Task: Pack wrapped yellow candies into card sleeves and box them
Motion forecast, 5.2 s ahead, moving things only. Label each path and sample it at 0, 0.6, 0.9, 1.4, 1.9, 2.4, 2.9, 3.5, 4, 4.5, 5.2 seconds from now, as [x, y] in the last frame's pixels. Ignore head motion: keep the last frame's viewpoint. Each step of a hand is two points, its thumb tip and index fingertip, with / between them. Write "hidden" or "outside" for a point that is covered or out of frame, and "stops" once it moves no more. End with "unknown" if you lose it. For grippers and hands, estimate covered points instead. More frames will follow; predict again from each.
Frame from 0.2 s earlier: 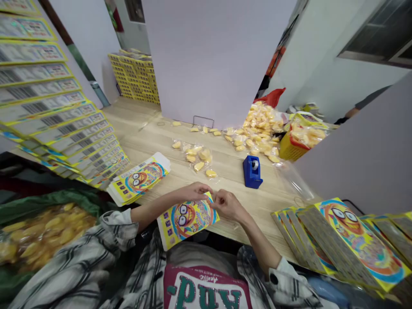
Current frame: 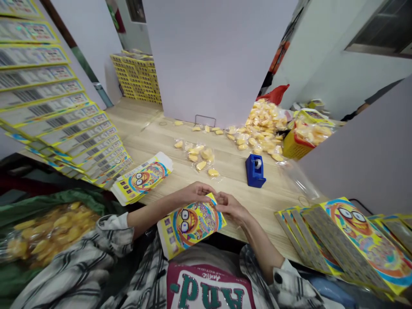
yellow cartoon-printed box: [192, 224] [212, 209] [211, 211] [211, 211] [211, 211] [211, 211] [211, 211] [211, 211] [211, 226] [210, 227] [209, 222]
wrapped yellow candy: [213, 173] [213, 173] [213, 173] [221, 174] [223, 181] [213, 197] hidden hidden hidden hidden hidden
wrapped yellow candy: [201, 166] [201, 166] [201, 166] [193, 169] [213, 177] [207, 195] [209, 192] [211, 196] [211, 196] hidden hidden
wrapped yellow candy: hidden hidden hidden hidden hidden [202, 174] [202, 174] [202, 174] [202, 174] [202, 174] [220, 179]
left hand: [213, 202]/[218, 198] [198, 234]/[210, 230] [198, 184]/[200, 179] [196, 166]/[196, 162] [213, 173]/[208, 172] [208, 191]/[208, 189] [209, 189]/[207, 189] [201, 197]/[205, 189] [203, 200]/[206, 196] [204, 201]/[206, 197] [207, 187]/[205, 186]
right hand: [213, 209]/[211, 203] [223, 213]/[227, 210] [219, 181]/[222, 183] [220, 170]/[223, 167] [225, 177]/[228, 178] [218, 197]/[220, 200] [216, 195]/[218, 184] [217, 193]/[210, 190] [215, 190]/[211, 187] [209, 196]/[211, 202] [221, 179]/[220, 175]

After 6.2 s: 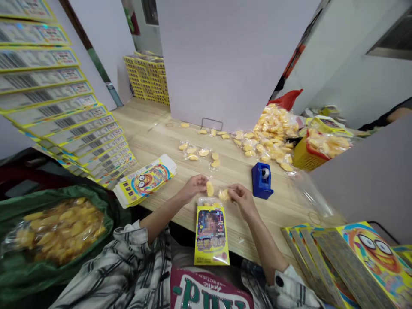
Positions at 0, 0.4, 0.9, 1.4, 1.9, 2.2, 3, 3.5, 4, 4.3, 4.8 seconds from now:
yellow cartoon-printed box: [211, 233] [211, 233] [211, 233] [210, 244] [206, 244] [204, 245] [206, 248] [206, 247] [208, 247] [213, 246] [200, 230]
wrapped yellow candy: [224, 195] [215, 195] [214, 201] hidden hidden hidden hidden hidden hidden hidden hidden
wrapped yellow candy: [209, 188] [203, 190] [204, 200] hidden hidden hidden hidden hidden hidden hidden hidden
left hand: [209, 188]/[208, 181] [204, 191]/[203, 182] [203, 204]/[202, 197] [209, 213]/[206, 213] [207, 225]/[206, 208] [203, 225]/[206, 214] [205, 224]/[205, 219] [206, 218]/[204, 218] [209, 228]/[208, 221] [217, 234]/[216, 219] [210, 212]/[206, 204]
right hand: [228, 189]/[230, 189] [214, 194]/[219, 190] [216, 201]/[217, 198] [213, 220]/[219, 223] [210, 222]/[208, 213] [213, 224]/[213, 214] [221, 223]/[221, 226] [219, 218]/[221, 224] [226, 220]/[225, 218] [270, 182]/[269, 183] [268, 189]/[264, 192]

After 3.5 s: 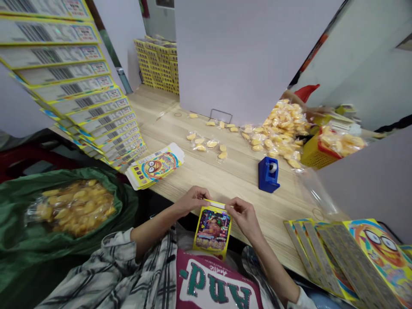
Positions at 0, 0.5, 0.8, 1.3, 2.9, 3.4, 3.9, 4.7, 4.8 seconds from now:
yellow cartoon-printed box: [212, 230] [213, 230] [217, 230] [206, 214] [223, 203] outside outside stops
yellow cartoon-printed box: [155, 166] [155, 166] [155, 166] [155, 166] [150, 167] [168, 163] [186, 160] [217, 182] [221, 188]
left hand: [212, 204]/[210, 205] [215, 214]/[214, 207] [222, 220]/[221, 207] [217, 199]/[213, 191] [186, 174]/[181, 158] unknown
right hand: [225, 205]/[227, 211] [231, 208]/[230, 207] [276, 176]/[275, 178] [274, 183]/[269, 186] [232, 205]/[224, 202] outside [296, 219]/[299, 209] [233, 195]/[238, 186] [227, 198]/[226, 191]

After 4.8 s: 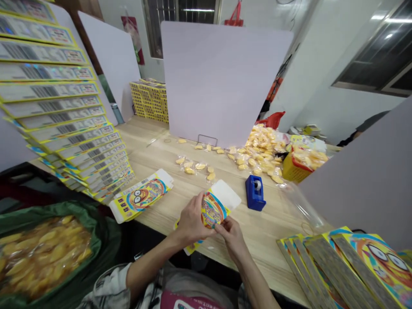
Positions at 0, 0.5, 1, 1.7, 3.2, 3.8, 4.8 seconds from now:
yellow cartoon-printed box: [210, 212] [206, 250] [204, 256] [202, 262] [185, 233] [187, 243] [204, 225]
left hand: [213, 223]/[204, 191] [205, 234]/[204, 209] [205, 222]/[204, 218] [204, 230]/[203, 231] [198, 199]/[198, 197] [213, 217]/[213, 218] [191, 257]/[213, 240]
right hand: [217, 223]/[216, 215] [220, 238]/[226, 216] [224, 232]/[225, 219] [220, 233]/[221, 237] [263, 201]/[260, 207] [210, 223]/[220, 229] [214, 237]/[216, 224]

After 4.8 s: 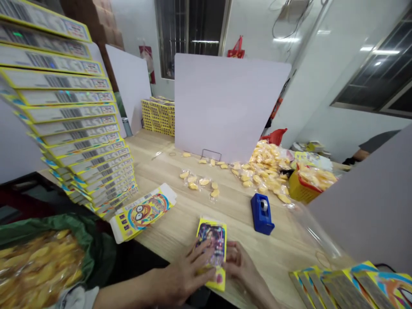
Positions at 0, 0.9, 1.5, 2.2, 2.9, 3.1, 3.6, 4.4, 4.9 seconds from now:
yellow cartoon-printed box: [210, 250] [205, 251] [205, 251] [205, 251] [205, 251] [205, 251] [193, 272] [198, 269] [198, 269]
wrapped yellow candy: [204, 181] hidden hidden [214, 214] [201, 217] [196, 227] hidden hidden hidden
wrapped yellow candy: [215, 193] [220, 200] [220, 195] [223, 214] [217, 218] [205, 225] hidden hidden hidden
wrapped yellow candy: [214, 185] [217, 190] [219, 193] [221, 198] [221, 198] [221, 198] [221, 198] [223, 199] [209, 208]
wrapped yellow candy: [193, 186] [193, 186] [193, 186] [193, 186] [193, 186] [193, 186] [193, 186] [197, 188] [201, 213]
left hand: [195, 289]/[221, 269] [208, 184]/[209, 182] [209, 179]/[212, 181] [218, 207]/[218, 204] [201, 216]/[203, 210] [195, 222]/[198, 220] [200, 234]/[199, 238] [195, 189]/[193, 183] [206, 203]/[203, 202]
right hand: [221, 266]/[223, 249] [221, 190]/[225, 189] [221, 189]/[222, 192] [224, 204]/[230, 207] [220, 219]/[228, 213] [209, 225]/[212, 213] [204, 238]/[202, 241] [222, 200]/[226, 203] [209, 204]/[214, 205]

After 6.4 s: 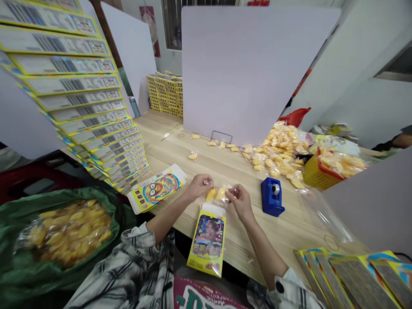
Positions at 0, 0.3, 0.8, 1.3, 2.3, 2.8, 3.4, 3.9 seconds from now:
wrapped yellow candy: [210, 195] [208, 206] [207, 210] [203, 190] [204, 194] hidden hidden hidden
wrapped yellow candy: [221, 194] [220, 204] [217, 210] [219, 216] hidden hidden hidden hidden
left hand: [216, 185]/[214, 185] [213, 196]/[211, 196] [207, 213]/[208, 203] [200, 187]/[198, 186] [206, 183]/[203, 186] [213, 190]/[210, 186] [219, 191]/[214, 189] [213, 209]/[210, 194]
right hand: [225, 191]/[231, 190] [224, 202]/[227, 195] [222, 210]/[224, 203] [222, 214]/[221, 208] [219, 205]/[219, 199] [271, 160]/[273, 164] [257, 172]/[259, 175] [237, 190]/[239, 183]

